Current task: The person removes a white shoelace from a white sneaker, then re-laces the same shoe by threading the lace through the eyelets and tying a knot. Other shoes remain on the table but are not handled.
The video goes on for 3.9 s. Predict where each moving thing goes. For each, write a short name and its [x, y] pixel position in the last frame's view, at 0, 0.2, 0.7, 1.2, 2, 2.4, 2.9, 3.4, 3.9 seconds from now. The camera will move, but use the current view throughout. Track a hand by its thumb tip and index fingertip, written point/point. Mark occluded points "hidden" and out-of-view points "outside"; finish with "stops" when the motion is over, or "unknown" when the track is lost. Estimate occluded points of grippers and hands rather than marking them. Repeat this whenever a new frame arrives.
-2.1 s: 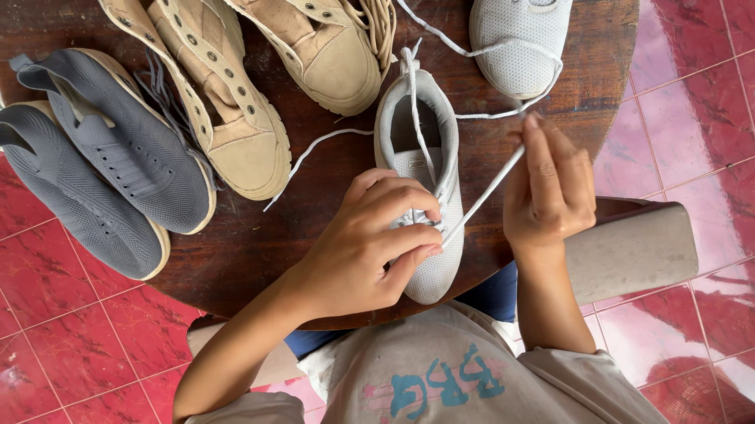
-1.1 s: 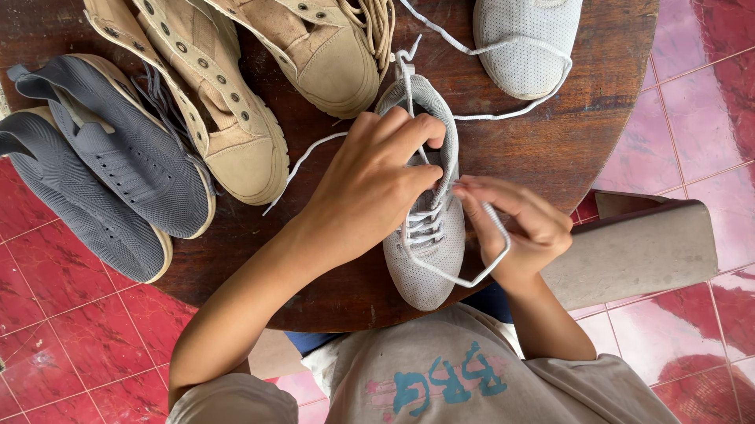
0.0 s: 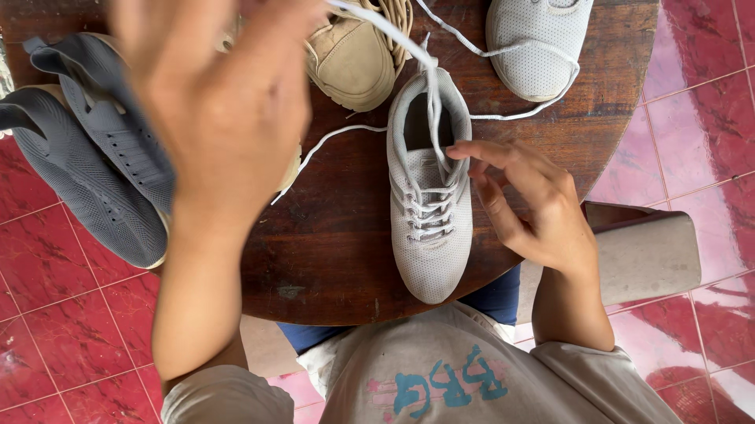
white sneaker: [431, 185] [432, 185] [421, 193] [425, 180] [424, 178] [424, 178] [424, 178] [423, 175] [426, 170]
white shoelace: [436, 183] [438, 185] [441, 178] [447, 159] [421, 180] [418, 177] [405, 180] [423, 176] [430, 173]
left hand: [281, 37]/[313, 2] [392, 71]/[408, 34] [459, 127]/[430, 106] [449, 175]/[427, 128] [407, 149]/[391, 112] [403, 144]/[379, 100] [326, 130]/[245, 66] [426, 179]/[405, 159] [431, 209]/[430, 193]
right hand: [476, 185]/[463, 150] [436, 164]/[446, 140] [489, 106]/[474, 112] [476, 81]/[466, 94] [428, 154]/[427, 130] [427, 165]/[427, 144] [387, 160]/[393, 142] [415, 105]/[425, 93] [429, 144]/[440, 134]

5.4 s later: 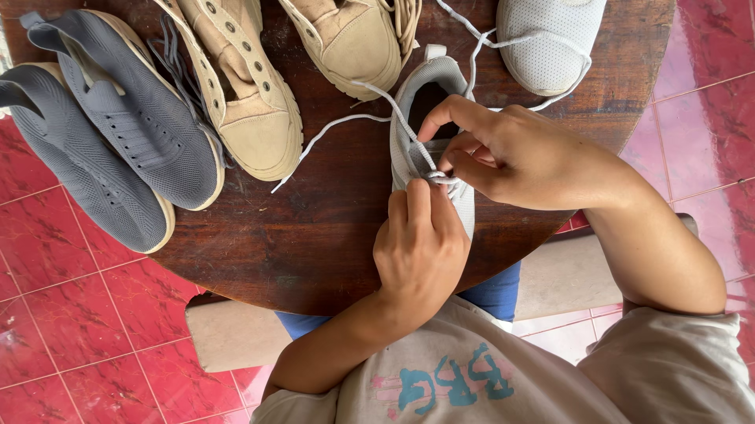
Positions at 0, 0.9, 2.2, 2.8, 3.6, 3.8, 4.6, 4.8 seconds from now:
white sneaker: [432, 163] [438, 172] [434, 167] [438, 159] [447, 170] stops
white shoelace: [439, 178] [420, 188] [382, 184] [395, 193] [402, 198] [403, 203] [427, 204] [424, 203]
left hand: [440, 184]/[432, 204] [253, 209]/[271, 165] [326, 182]/[324, 178] [404, 192]/[408, 167] [336, 138]/[336, 104] [320, 133]/[339, 126] [424, 175]/[426, 185] [432, 167]/[437, 175]
right hand: [449, 161]/[425, 135] [491, 148]/[477, 130] [415, 190]/[415, 174] [421, 206]/[420, 184] [438, 216]/[443, 195] [438, 223]/[445, 201] [476, 163]/[487, 138] [457, 157]/[451, 138]

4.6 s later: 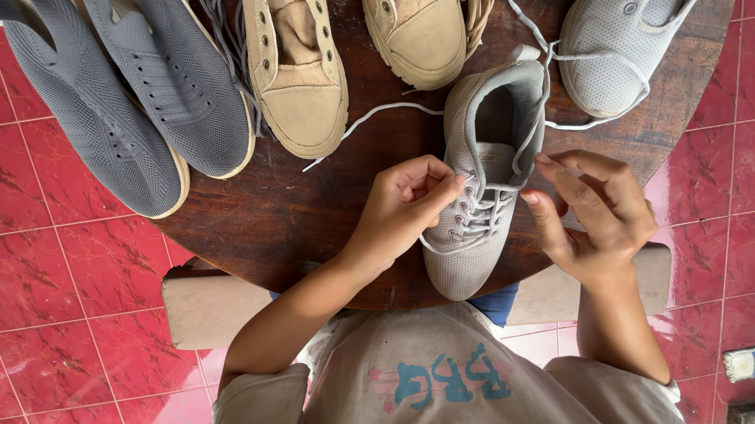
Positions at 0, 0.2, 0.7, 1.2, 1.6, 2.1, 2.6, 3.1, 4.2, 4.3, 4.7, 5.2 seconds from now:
white shoelace: [472, 218] [472, 217] [482, 206] [488, 183] [495, 198] [495, 198] [495, 198] [495, 198] [495, 198] [495, 198] [511, 190] [525, 246]
left hand: [460, 183]/[459, 194] [473, 178]/[473, 186] [455, 164]/[471, 141] [453, 173]/[484, 138] [472, 193]/[491, 152] [471, 176]/[475, 166] [470, 168]/[484, 92] [489, 164]/[493, 127] [476, 251]/[503, 117] [480, 208]/[488, 119] [505, 158]/[480, 131] [510, 249]/[538, 205]
right hand: [521, 182]/[541, 160] [504, 173]/[506, 153] [500, 153]/[502, 140] outside/[673, 4] [556, 137]/[552, 128] [498, 195]/[507, 170] [514, 171]/[521, 152] [525, 152]/[521, 135] [530, 168]/[506, 146] [544, 162]/[517, 135] [571, 175]/[563, 149] [520, 229]/[530, 211]

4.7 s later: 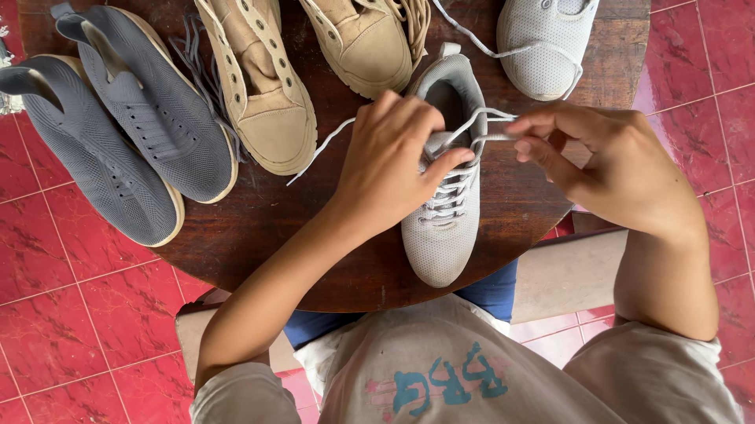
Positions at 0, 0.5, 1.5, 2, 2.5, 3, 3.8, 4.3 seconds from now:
white shoelace: [464, 168] [478, 210] [449, 191] [448, 182] [470, 195] [463, 189] [465, 185] [450, 184]
left hand: [466, 149]/[439, 129] [479, 225]/[492, 179] [432, 222]/[457, 207] [387, 199]/[400, 180] [456, 213]/[463, 195] [451, 190]/[452, 170] [450, 206]/[462, 188] [450, 185]/[444, 157]
right hand: [526, 154]/[514, 133] [490, 209]/[495, 190] [480, 188]/[500, 182] [525, 187]/[526, 178] [492, 204]/[490, 197] [488, 195]/[494, 194] [460, 203]/[477, 196] [463, 201]/[465, 182]

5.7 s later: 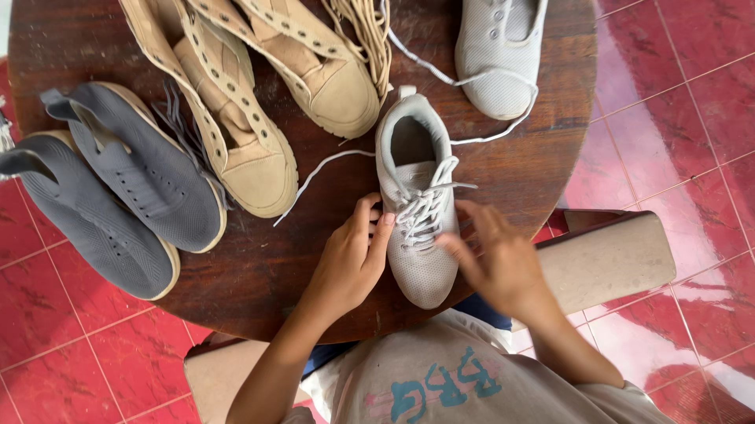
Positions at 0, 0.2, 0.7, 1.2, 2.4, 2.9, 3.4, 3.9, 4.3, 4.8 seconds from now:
white sneaker: [419, 200] [420, 204] [508, 210] [629, 178] [566, 74] stops
white shoelace: [421, 208] [421, 208] [558, 211] [673, 194] [583, 47] stops
white sneaker: [500, 47] [500, 47] [500, 47] [495, 26] [420, 143] [423, 140] [423, 155] stops
white shoelace: [478, 140] [478, 140] [478, 140] [478, 140] [370, 226] [285, 245] [353, 174] [424, 183] [415, 143] [398, 177]
left hand: [388, 217]/[385, 203] [393, 213]/[391, 202] [480, 131]/[471, 95] [546, 2]/[510, 8] [375, 236]/[372, 235] [292, 257]/[291, 246] [370, 233]/[377, 220] [329, 216]/[321, 207] [345, 223]/[334, 185] [239, 162]/[249, 162]
right hand: [446, 236]/[464, 201] [405, 253]/[460, 190] [493, 252]/[527, 193] [586, 201]/[651, 172] [418, 181]/[448, 142] [435, 143]/[436, 146] [588, 166]/[590, 141] [521, 154]/[515, 139] [492, 168]/[509, 154] [578, 201]/[566, 231]

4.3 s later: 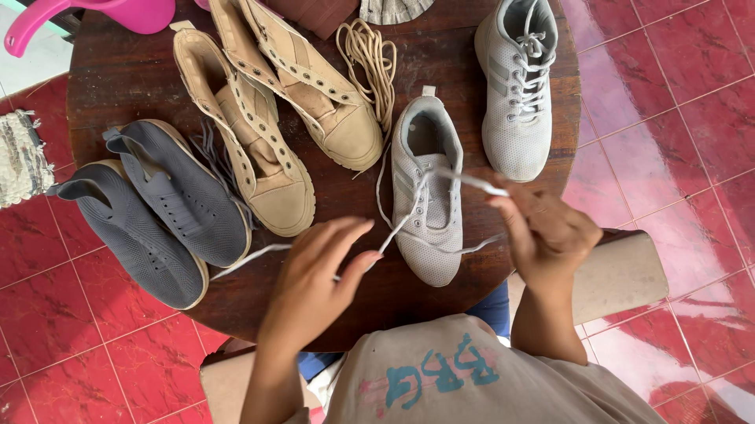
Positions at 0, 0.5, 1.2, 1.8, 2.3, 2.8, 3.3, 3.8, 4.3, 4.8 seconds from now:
white sneaker: [427, 188] [427, 188] [427, 188] [435, 178] [440, 174] [448, 168] [462, 159] [468, 158] [455, 141] [455, 141]
white shoelace: [425, 183] [412, 210] [473, 265] [512, 278] [499, 275] [492, 280] [486, 287] [454, 288] [394, 219] [436, 219]
left hand: [371, 252]/[360, 221] [282, 206]/[289, 206] [340, 260]/[344, 267] [464, 207]/[477, 192] [461, 210]/[472, 194] [462, 209]/[468, 196] [461, 206]/[469, 195] [421, 185]/[433, 170] [288, 220]/[286, 219] [344, 217]/[342, 233]
right hand: [491, 198]/[505, 186] [571, 221]/[564, 247] [619, 195]/[618, 197] [505, 208]/[519, 201] [498, 217]/[506, 206] [490, 213]/[504, 213] [489, 212]/[498, 214] [458, 218]/[468, 193] [499, 199]/[499, 186] [449, 201]/[448, 188]

